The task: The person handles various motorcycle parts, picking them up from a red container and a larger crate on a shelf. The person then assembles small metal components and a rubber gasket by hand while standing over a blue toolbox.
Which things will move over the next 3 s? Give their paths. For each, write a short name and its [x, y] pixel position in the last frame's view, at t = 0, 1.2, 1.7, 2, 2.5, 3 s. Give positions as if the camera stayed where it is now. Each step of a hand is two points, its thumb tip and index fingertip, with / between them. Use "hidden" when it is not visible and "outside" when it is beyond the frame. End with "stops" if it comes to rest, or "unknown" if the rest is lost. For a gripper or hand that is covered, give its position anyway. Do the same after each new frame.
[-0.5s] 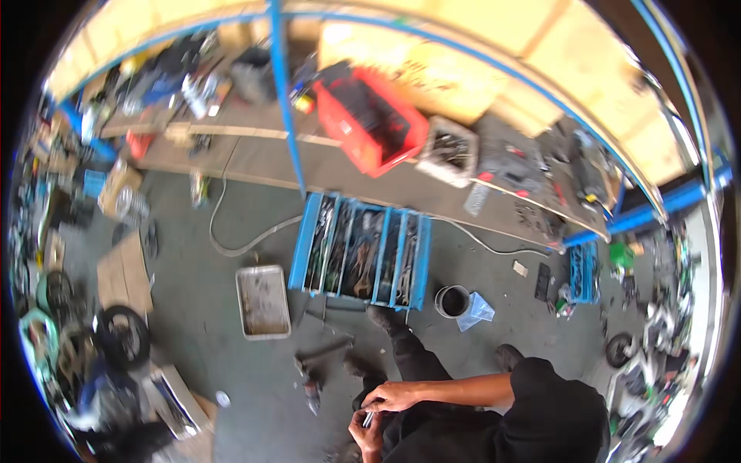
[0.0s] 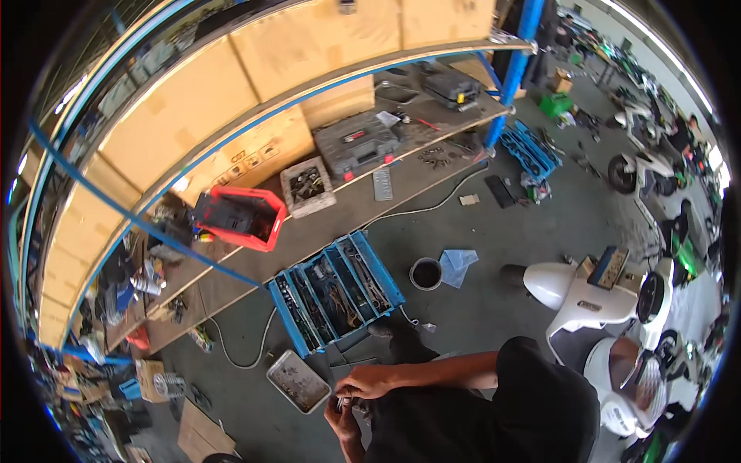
slim silver metal tool: [340, 402] [344, 406] [340, 401] [339, 394] [339, 404] [357, 403]
left hand: [348, 396]/[347, 392] [349, 405]/[341, 397] [340, 414]/[335, 403] [343, 407]/[337, 404] [345, 409]/[341, 403] [363, 403]/[359, 400]
right hand: [343, 398]/[341, 393] [354, 404]/[342, 402] [350, 395]/[340, 393] [350, 393]/[339, 391] [345, 404]/[339, 393] [370, 401]/[359, 389]

